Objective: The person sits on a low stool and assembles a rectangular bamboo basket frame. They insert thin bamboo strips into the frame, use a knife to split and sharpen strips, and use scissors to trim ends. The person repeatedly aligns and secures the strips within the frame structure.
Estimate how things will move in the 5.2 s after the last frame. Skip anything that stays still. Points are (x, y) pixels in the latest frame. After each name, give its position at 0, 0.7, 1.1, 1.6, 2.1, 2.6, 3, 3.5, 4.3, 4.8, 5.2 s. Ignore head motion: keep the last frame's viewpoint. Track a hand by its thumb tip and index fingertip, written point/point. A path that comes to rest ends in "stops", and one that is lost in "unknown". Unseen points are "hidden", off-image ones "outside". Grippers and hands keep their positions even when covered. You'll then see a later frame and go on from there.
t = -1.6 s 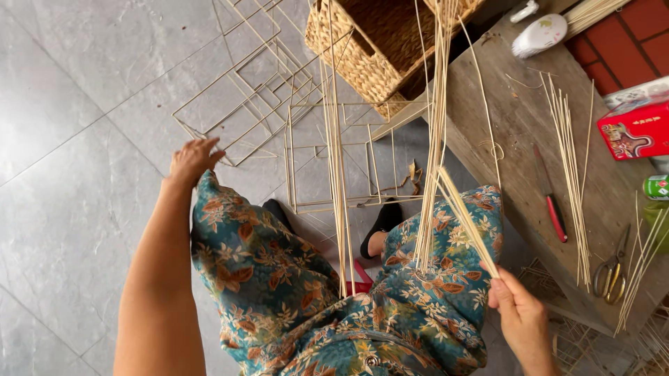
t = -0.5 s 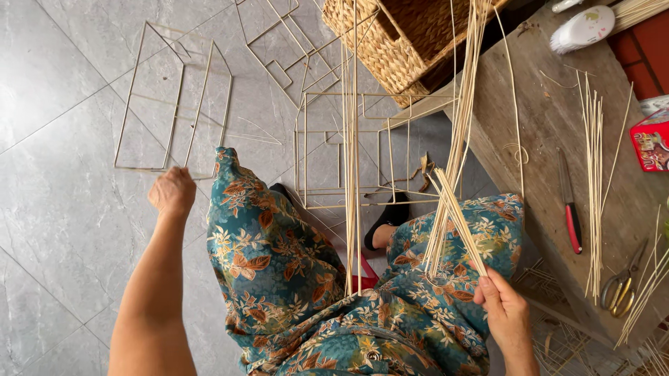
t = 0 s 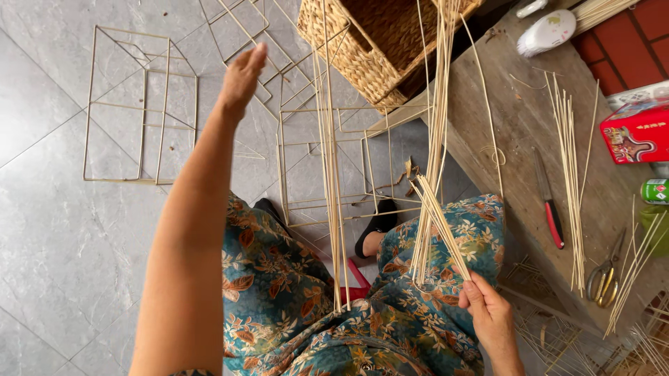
large rectangular wire basket frame: (256, 44) (183, 4) (181, 169) outside outside outside outside outside outside outside outside
bundle of thin bamboo strips: (443, 227) (461, 230) (526, 215) (304, 346) outside outside outside outside outside outside outside
left hand: (268, 40)/(268, 41) outside unknown
right hand: (467, 285)/(461, 267) (482, 291)/(474, 273) (531, 293)/(514, 278) outside/(415, 345) outside outside outside outside outside outside outside

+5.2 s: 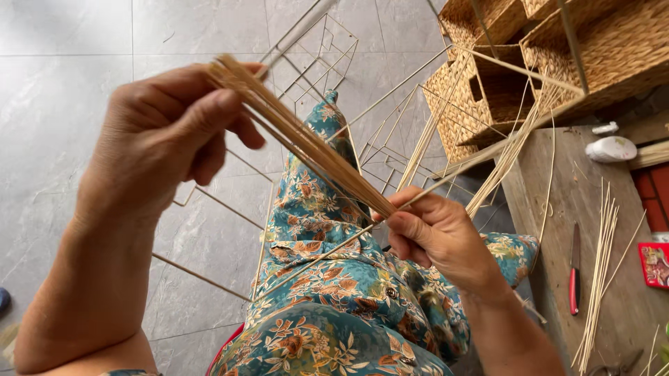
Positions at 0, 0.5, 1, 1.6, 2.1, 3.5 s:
large rectangular wire basket frame: (355, 131) (339, 127) (379, 103) (384, 113) (343, 125) (181, 90)
bundle of thin bamboo strips: (303, 141) (273, 139) (196, 110) (244, 153) (316, 176) (221, 284)
left hand: (226, 95)/(255, 84) (158, 155)/(141, 119) (266, 166)/(251, 123) (242, 136)/(267, 131) (182, 116)/(206, 146) outside/(47, 166)
right hand: (397, 216)/(380, 218) (368, 190)/(356, 196) (289, 150)/(281, 152) (262, 161)/(263, 138) (377, 206)/(384, 176) (299, 301)/(292, 288)

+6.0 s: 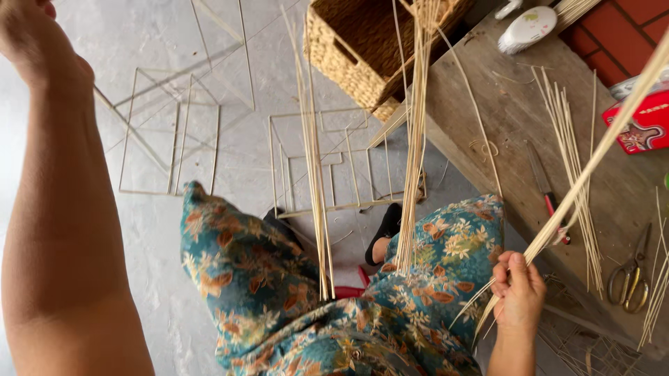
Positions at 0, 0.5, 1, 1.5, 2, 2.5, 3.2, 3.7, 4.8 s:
large rectangular wire basket frame: (167, 63) (218, 45) (261, 30) (274, 58) stops
bundle of thin bamboo strips: (585, 172) (586, 141) (579, 150) (551, 174) (583, 208) (536, 189) (571, 190) (437, 228) (457, 241)
right hand: (519, 256)/(505, 259) (512, 257)/(498, 260) (512, 255)/(498, 256) (504, 257)/(490, 259) (544, 240)/(537, 236) (542, 225)/(553, 220) (555, 227)/(563, 231) (465, 346)/(473, 346) (633, 290)/(654, 288)

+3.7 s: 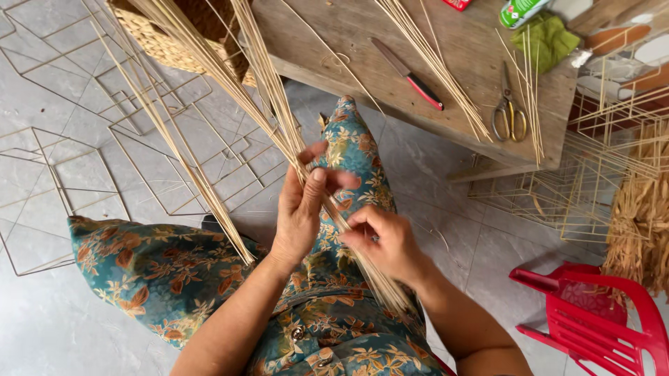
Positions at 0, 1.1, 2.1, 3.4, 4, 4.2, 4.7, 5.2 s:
bundle of thin bamboo strips: (267, 127) (273, 125) (263, 160) (248, 135) (251, 123) (267, 118) (340, 89) (340, 19)
brass-handled scissors: (507, 108) (506, 105) (354, 234) (350, 230) (363, 225) (366, 233) (412, 202) (394, 74)
left hand: (314, 172)/(315, 144) (289, 179)/(324, 163) (307, 198)/(326, 169) (309, 191)/(325, 179) (326, 189)/(339, 182) (330, 185)/(340, 168) (260, 172)/(273, 176) (98, 284)/(116, 286)
right hand: (355, 219)/(361, 216) (505, 118)/(518, 108) (375, 270)/(334, 237) (334, 253)/(338, 214) (344, 242)/(355, 213) (348, 240)/(356, 223) (390, 195)/(392, 192) (402, 88)/(407, 74)

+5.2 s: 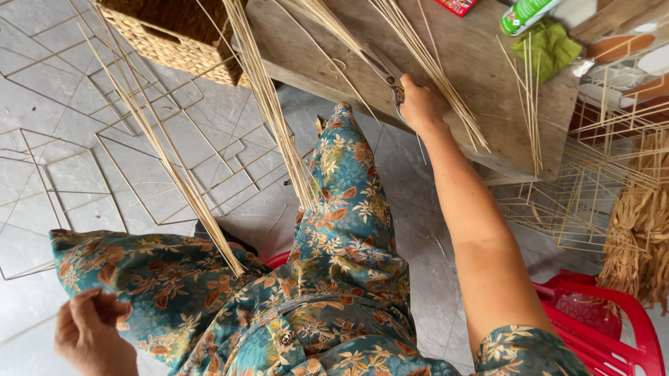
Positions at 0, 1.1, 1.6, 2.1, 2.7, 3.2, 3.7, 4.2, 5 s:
bundle of thin bamboo strips: (334, 26) (315, 101) stops
brass-handled scissors: (391, 81) (500, 109) (486, 100) (480, 129) stops
knife with red and black handle: (404, 82) (404, 82) (404, 82) (400, 81) (461, 83) (394, 173) (305, 234) (244, 233) (194, 366)
single thin bamboo strip: hidden hidden hidden hidden (183, 143) (165, 191) (71, 320) outside outside
left hand: (82, 297)/(100, 299) (95, 343)/(91, 338) (70, 311)/(60, 301) (180, 182)/(177, 184) (197, 163)/(185, 169) (166, 189)/(169, 193) (130, 302)/(135, 299) (191, 338)/(169, 320) (126, 357)/(94, 365)
right hand: (399, 95)/(404, 81) (489, 118)/(505, 106) (468, 97)/(466, 87) (406, 92)/(412, 77) (454, 111)/(461, 96) (372, 191)/(372, 184) (290, 261)/(286, 254) (231, 274)/(232, 267) (182, 368)/(145, 312)

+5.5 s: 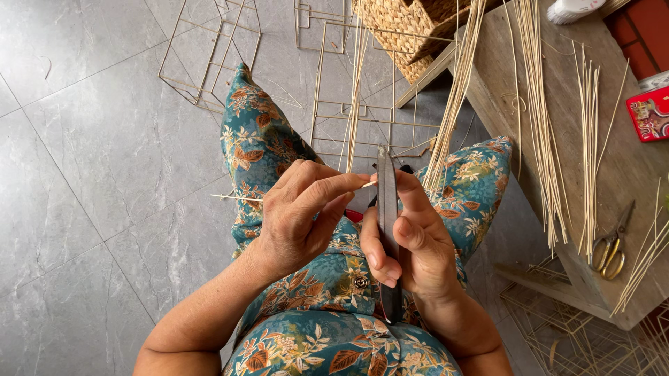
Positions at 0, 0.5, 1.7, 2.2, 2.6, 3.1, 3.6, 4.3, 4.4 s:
knife with red and black handle: (389, 232) (388, 234) (387, 229) (420, 207) (398, 212) (394, 213) (406, 207) (396, 207) (395, 206)
single thin bamboo strip: (296, 194) (297, 196) (303, 198) (341, 183) (333, 184) (356, 175) (380, 169) (400, 145) (399, 146)
left hand: (349, 191)/(362, 175) (351, 193)/(365, 176) (355, 197)/(368, 180) (357, 186)/(368, 170) (361, 182)/(373, 165) (368, 176)/(378, 165) (369, 180)/(383, 168) (374, 172)/(379, 162) (374, 171)/(377, 162)
right hand: (408, 220)/(377, 171) (410, 221)/(382, 170) (404, 209)/(385, 177) (436, 188)/(419, 149) (419, 187)/(398, 155) (410, 187)/(393, 159) (428, 182)/(410, 150) (412, 179)/(398, 153) (409, 180)/(397, 152)

